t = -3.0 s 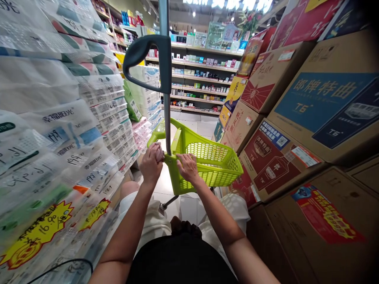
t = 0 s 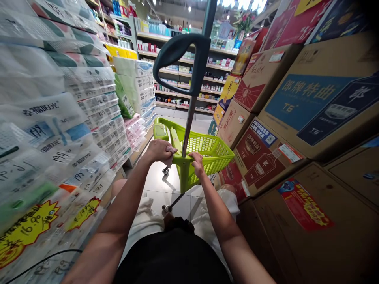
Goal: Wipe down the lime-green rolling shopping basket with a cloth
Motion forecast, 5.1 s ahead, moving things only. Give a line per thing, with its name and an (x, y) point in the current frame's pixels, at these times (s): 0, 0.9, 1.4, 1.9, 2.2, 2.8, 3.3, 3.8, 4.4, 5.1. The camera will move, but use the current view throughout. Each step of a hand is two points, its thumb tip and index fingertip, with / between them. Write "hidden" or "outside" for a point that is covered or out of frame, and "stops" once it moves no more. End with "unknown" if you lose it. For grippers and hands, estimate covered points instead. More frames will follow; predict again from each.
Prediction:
lime-green rolling shopping basket: (194, 154) (190, 148) (184, 149) (181, 148) (180, 148) (180, 149) (178, 150) (176, 151) (176, 148) (179, 149)
pale pink cloth: (168, 156) (170, 158) (166, 160) (180, 161) (176, 163) (181, 166) (168, 157) (166, 159) (163, 151) (171, 153)
left hand: (174, 151)/(167, 154) (178, 150)/(172, 153) (170, 163)/(168, 161) (182, 158)/(179, 158) (178, 163)/(180, 160) (187, 157)/(184, 159) (170, 161)/(171, 157) (168, 163)/(170, 155) (163, 153)/(166, 147) (166, 152)/(174, 143)
right hand: (192, 163)/(188, 159) (188, 152)/(188, 157) (191, 152)/(190, 157) (198, 152)/(196, 158) (196, 153)/(196, 158) (198, 157)/(199, 159) (199, 158)/(199, 159) (205, 162)/(207, 156) (189, 163)/(188, 167) (193, 163)/(191, 168)

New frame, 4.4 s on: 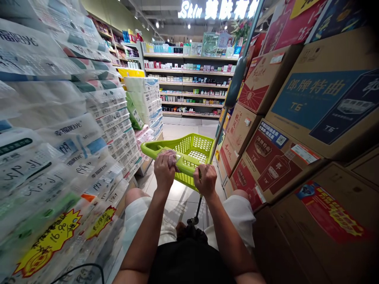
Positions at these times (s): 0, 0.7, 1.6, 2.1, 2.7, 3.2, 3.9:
pale pink cloth: (171, 159) (179, 160) (180, 156) (185, 159) (153, 152) (156, 152) (165, 157)
left hand: (171, 161)/(174, 155) (174, 160)/(181, 151) (189, 155)/(183, 156) (191, 157)/(189, 159) (156, 151)/(154, 148) (159, 152)/(158, 150) (164, 156)/(165, 152)
right hand: (197, 170)/(196, 174) (200, 169)/(200, 174) (204, 169)/(203, 174) (205, 168)/(204, 174) (203, 168)/(203, 174) (211, 167)/(211, 173) (215, 166)/(215, 173)

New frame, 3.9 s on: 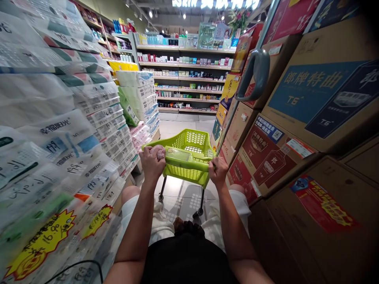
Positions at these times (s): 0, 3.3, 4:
pale pink cloth: (160, 154) (176, 168) (157, 152)
left hand: (160, 153)/(160, 149) (157, 157)/(169, 154) (160, 151)/(161, 146)
right hand: (211, 162)/(211, 169) (211, 162)/(210, 168) (224, 160)/(220, 158)

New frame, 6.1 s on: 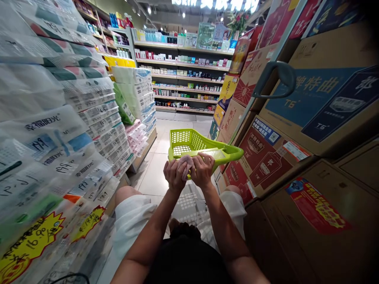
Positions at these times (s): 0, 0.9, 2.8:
pale pink cloth: (185, 163) (182, 157) (177, 162)
left hand: (187, 170)/(186, 165) (177, 152)/(178, 153) (176, 165)/(175, 163)
right hand: (192, 165)/(189, 163) (213, 165)/(207, 166) (211, 166)/(204, 168)

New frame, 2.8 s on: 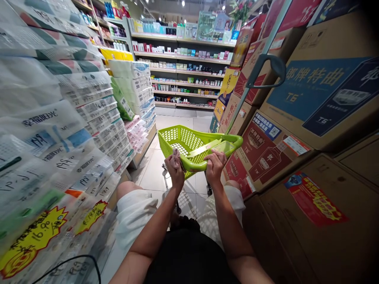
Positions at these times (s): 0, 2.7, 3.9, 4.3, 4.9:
pale pink cloth: (176, 158) (173, 166) hidden hidden (186, 169)
left hand: (176, 161)/(174, 159) (177, 170)/(171, 163) unknown
right hand: (210, 162)/(204, 164) (209, 162)/(191, 162) (202, 163)/(199, 168) (202, 163)/(200, 168) (208, 166)/(202, 169)

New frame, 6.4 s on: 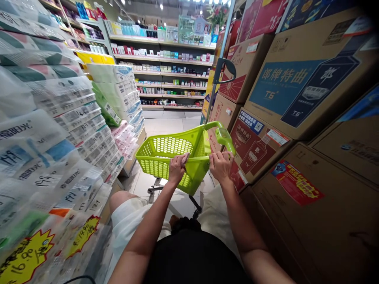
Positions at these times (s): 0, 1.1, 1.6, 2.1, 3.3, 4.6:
pale pink cloth: (184, 160) (178, 168) (182, 169) (193, 172) (156, 167) (166, 172)
left hand: (180, 166)/(186, 155) (178, 174)/(176, 167) (184, 173)/(180, 164) (192, 177)/(195, 165) (157, 169)/(158, 162) (169, 176)/(166, 168)
right hand: (210, 156)/(211, 158) (205, 157)/(205, 159) (204, 159)/(204, 160) (205, 159)/(205, 160) (203, 161)/(204, 161) (203, 162)/(203, 163)

